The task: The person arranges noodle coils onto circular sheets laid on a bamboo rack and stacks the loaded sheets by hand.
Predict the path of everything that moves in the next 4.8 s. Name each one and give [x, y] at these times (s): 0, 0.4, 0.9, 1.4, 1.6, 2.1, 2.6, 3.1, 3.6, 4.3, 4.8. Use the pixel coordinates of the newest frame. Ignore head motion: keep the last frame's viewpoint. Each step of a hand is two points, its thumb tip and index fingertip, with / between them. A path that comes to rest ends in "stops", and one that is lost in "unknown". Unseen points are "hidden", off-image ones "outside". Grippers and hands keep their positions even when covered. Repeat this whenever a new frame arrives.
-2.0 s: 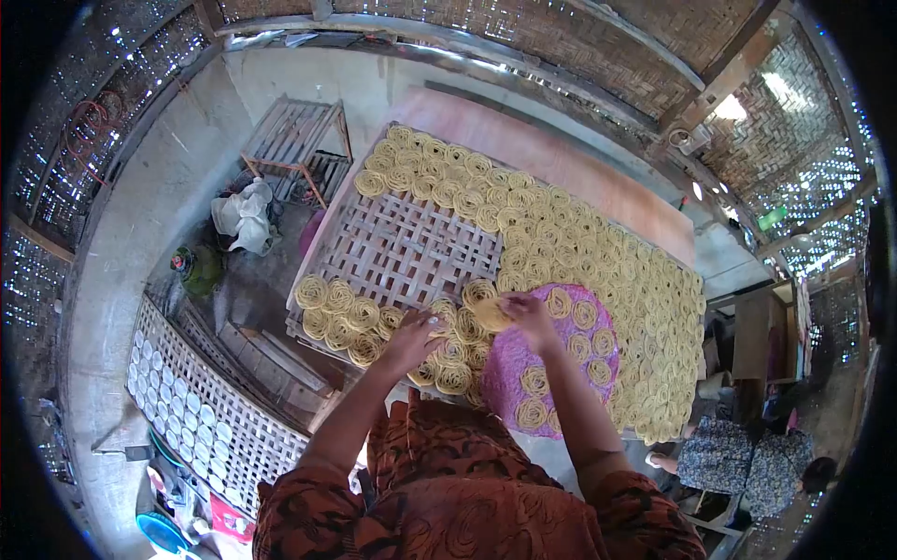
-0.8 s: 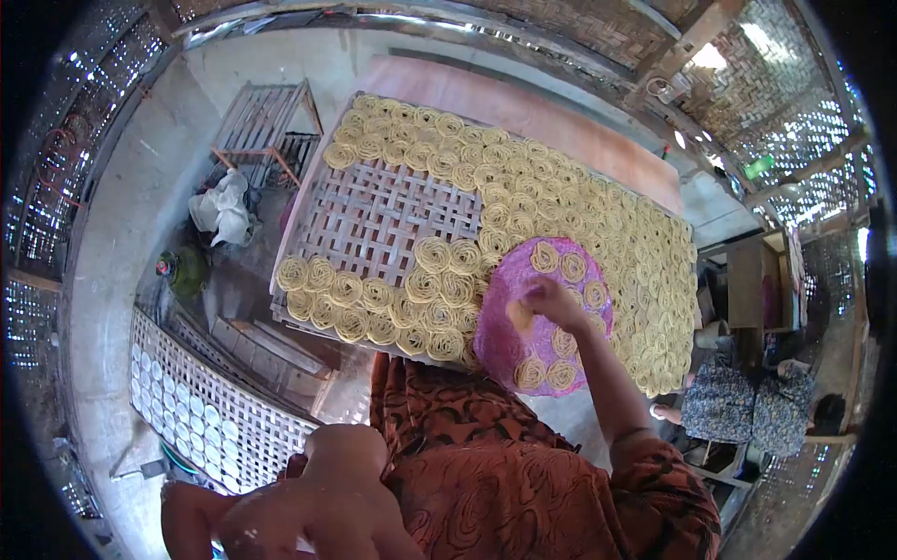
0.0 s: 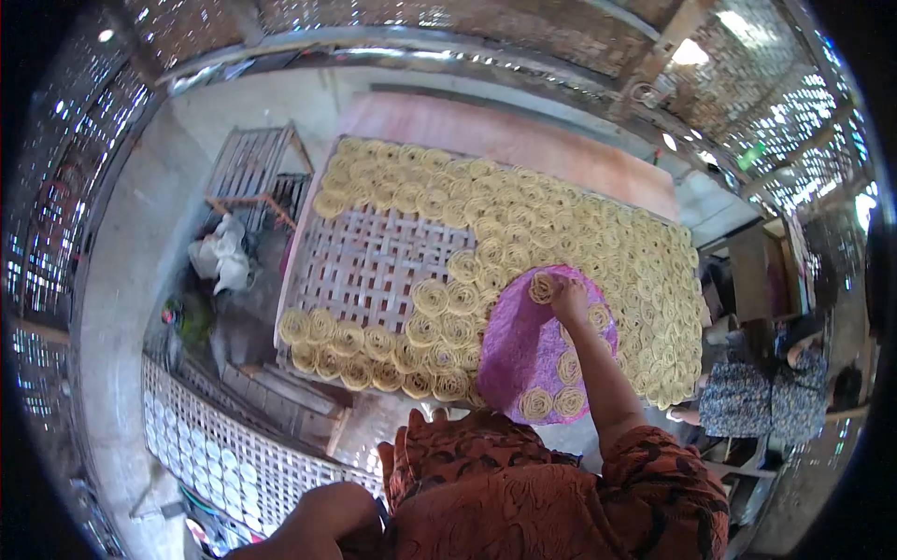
yellow noodle coil: [542, 288] [542, 288] [493, 278] [469, 292] [466, 293] [452, 284] [440, 273] stops
yellow noodle coil: [571, 295] [571, 295] [571, 295] [571, 295] [571, 295] [571, 295] [571, 295] [571, 291] [601, 254] [467, 239] [468, 239]
right hand: [557, 286]/[559, 275] [547, 280]/[554, 279] [497, 273]/[493, 265] [486, 284]/[480, 278] [482, 288]/[475, 283] [453, 276]/[452, 271] [450, 287]/[434, 267] [563, 300]/[576, 291] [607, 240]/[603, 242] [487, 232]/[475, 217] [565, 333]/[570, 321]

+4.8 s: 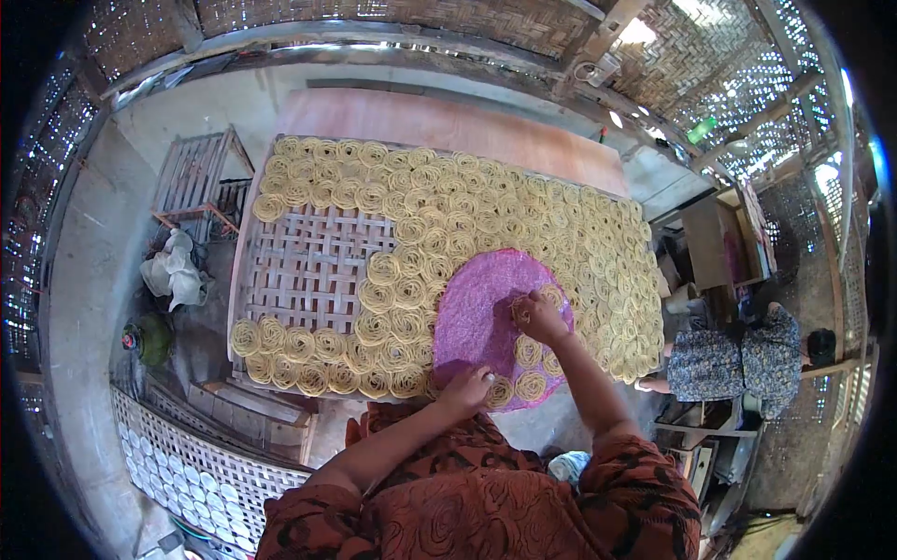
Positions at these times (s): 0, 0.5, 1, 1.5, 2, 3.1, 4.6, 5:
yellow noodle coil: [521, 308] [464, 249] [373, 242] [373, 242] hidden hidden hidden hidden
yellow noodle coil: [498, 392] [498, 391] [452, 340] [393, 271] hidden hidden hidden hidden
yellow noodle coil: [551, 298] [551, 298] [551, 298] [551, 298] hidden [582, 277] hidden hidden
yellow noodle coil: [528, 351] [528, 351] [528, 351] [528, 351] [528, 351] [530, 350] [309, 315] [309, 315]
left hand: [489, 393]/[492, 380] [491, 381]/[490, 376] [500, 392]/[496, 387] [358, 272]/[358, 262] [342, 320]/[344, 311] [545, 355]/[544, 352] [302, 394]/[284, 381] [483, 380]/[480, 364]
right hand: [518, 317]/[522, 305] [476, 237]/[474, 233] [406, 240]/[391, 230] [400, 266]/[397, 264] [451, 223]/[444, 203] [588, 279]/[588, 264] [333, 307]/[305, 297] [541, 313]/[540, 300]

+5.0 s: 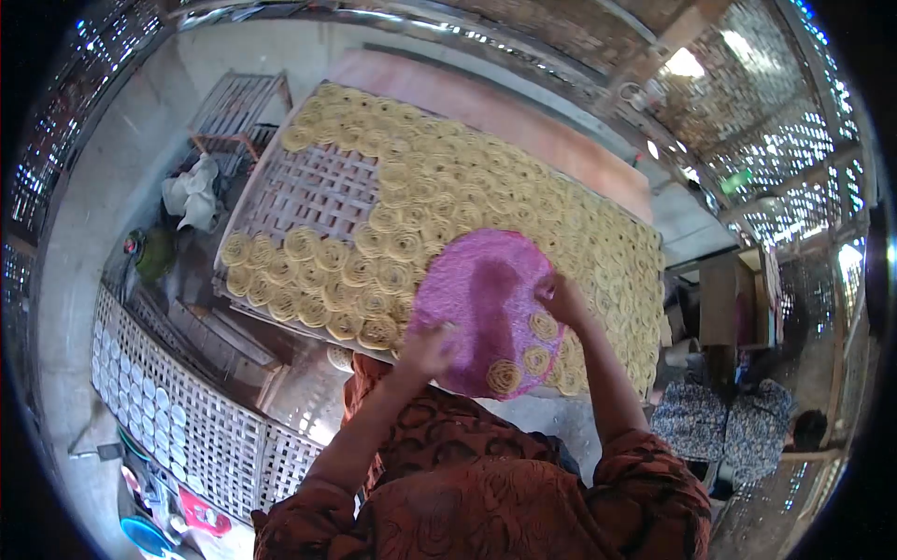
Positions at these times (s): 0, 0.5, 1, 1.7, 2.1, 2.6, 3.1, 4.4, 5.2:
purple circular sheet: [488, 314] [488, 314] [488, 314] [488, 314] [488, 314] [488, 314] [488, 314] [487, 309] [547, 297]
yellow noodle coil: [544, 325] [558, 317] [350, 207] hidden hidden hidden hidden hidden hidden
yellow noodle coil: [503, 377] [507, 378] [455, 366] [251, 204] [252, 228] [252, 228] [252, 228] [252, 228] hidden
yellow noodle coil: [537, 360] [537, 360] [537, 360] [537, 360] [537, 360] [537, 360] [542, 356] [342, 233] [342, 233]
left hand: [453, 346]/[453, 329] [509, 368]/[507, 362] [434, 360]/[435, 353] [233, 237]/[223, 220] [219, 279]/[208, 265] [481, 357]/[483, 347] [495, 388]/[497, 379] [397, 364]/[394, 352] [451, 362]/[449, 340]
right hand: [531, 296]/[533, 284] [575, 309]/[570, 310] [345, 206]/[343, 184] [247, 204]/[242, 191] [259, 206]/[246, 195] [527, 321]/[531, 308] [556, 349]/[556, 347] [420, 357]/[420, 332] [602, 315]/[601, 314]

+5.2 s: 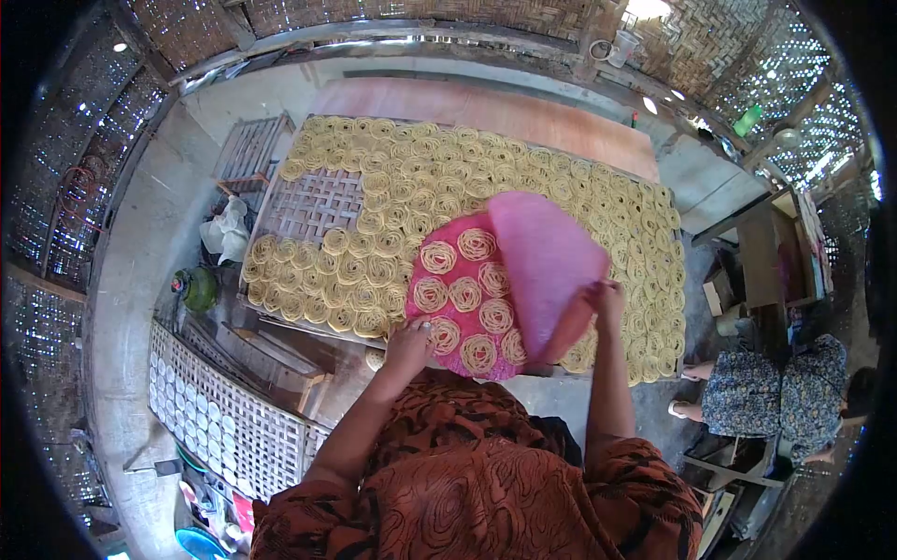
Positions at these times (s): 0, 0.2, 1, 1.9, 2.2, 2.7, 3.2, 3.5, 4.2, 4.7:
purple circular sheet: [547, 273] [601, 278] [608, 270] stops
yellow noodle coil: [439, 258] [439, 258] [431, 254] [342, 238] [317, 234] [317, 234] [317, 234] [317, 234] hidden hidden
yellow noodle coil: [430, 294] [430, 294] [386, 271] [298, 218] [335, 214] [345, 219] [345, 219] [345, 219] hidden hidden
yellow noodle coil: [465, 294] [465, 294] [465, 294] [465, 294] [465, 294] [465, 294] [460, 292] [459, 265] [308, 207] [326, 212]
yellow noodle coil: [442, 335] [442, 335] [442, 335] [442, 335] [442, 335] [442, 335] [442, 331] [442, 330] [306, 228] [349, 198]
left hand: [434, 343]/[431, 322] [435, 321]/[427, 302] [365, 270]/[367, 268] [276, 228]/[280, 224] [284, 246]/[288, 240] [399, 316]/[403, 301] [443, 352]/[448, 336] [444, 344]/[447, 332] [276, 223]/[280, 219] [285, 227]/[290, 222]
right hand: [597, 282]/[598, 281] [657, 302]/[661, 302] [442, 262]/[435, 252] [299, 211]/[297, 200] [336, 205]/[333, 195] [432, 283]/[433, 269] [460, 303]/[456, 291] [449, 263]/[451, 257] [307, 198]/[301, 189] [344, 185]/[343, 181]

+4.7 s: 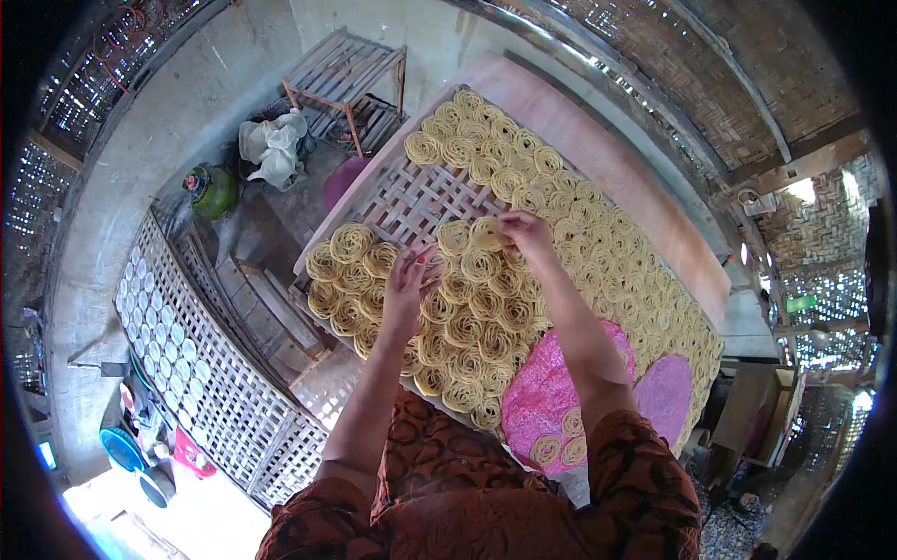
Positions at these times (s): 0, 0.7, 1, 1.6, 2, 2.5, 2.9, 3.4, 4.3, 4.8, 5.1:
yellow noodle coil: hidden [589, 347] [609, 323] [498, 209] hidden hidden hidden hidden hidden hidden hidden
yellow noodle coil: [545, 449] [547, 449] [545, 450] [536, 411] [487, 228] hidden hidden hidden hidden hidden hidden
yellow noodle coil: [617, 361] [617, 361] [617, 361] hidden hidden hidden [618, 359] [632, 287] hidden hidden hidden
yellow noodle coil: [593, 390] [593, 390] [593, 390] [593, 390] [593, 390] [593, 390] [593, 390] [592, 392] [417, 261] [423, 246] [420, 245]
left hand: [420, 259]/[422, 247] [547, 453]/[555, 443] [550, 444]/[552, 436] [540, 407]/[542, 398] [436, 241]/[431, 227] [468, 309]/[466, 289] [572, 424]/[575, 411] [592, 385]/[593, 380] [402, 271]/[395, 247] [401, 271]/[394, 247] [409, 268]/[396, 248]
right hand: [503, 226]/[501, 218] [591, 368]/[598, 360] [624, 321]/[622, 317] [514, 211]/[516, 192] [480, 232]/[478, 224] [597, 278]/[597, 266] [613, 366]/[622, 357] [637, 288]/[641, 273] [430, 255]/[425, 252] [429, 242]/[426, 237] [429, 239]/[425, 235]

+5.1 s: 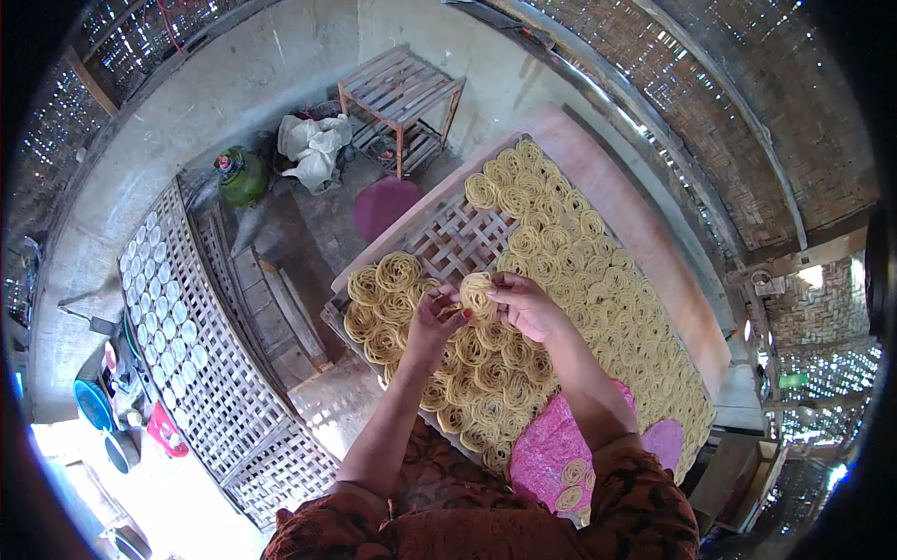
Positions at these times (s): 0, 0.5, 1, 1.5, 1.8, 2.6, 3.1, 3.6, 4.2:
yellow noodle coil: [478, 293] [475, 262] hidden hidden hidden hidden hidden hidden hidden
yellow noodle coil: [618, 453] [618, 453] [618, 453] [621, 455] [640, 449] [435, 267] hidden hidden hidden
yellow noodle coil: [575, 473] [575, 473] [575, 473] [577, 473] [577, 475] [384, 314] [426, 237] hidden hidden
left hand: [462, 312]/[451, 290] [427, 308]/[421, 292] [501, 380]/[504, 362] [578, 470]/[580, 462] [583, 470]/[582, 463] [384, 321]/[381, 315] [393, 318]/[390, 297] [518, 421]/[526, 408] [577, 500]/[581, 492]
right hand: [491, 290]/[486, 285] [481, 285]/[475, 266] [635, 379]/[640, 364] [610, 464]/[620, 456] [653, 450]/[645, 446] [450, 263]/[450, 251] [430, 236]/[428, 226] [609, 412]/[613, 400] [617, 485]/[618, 482]

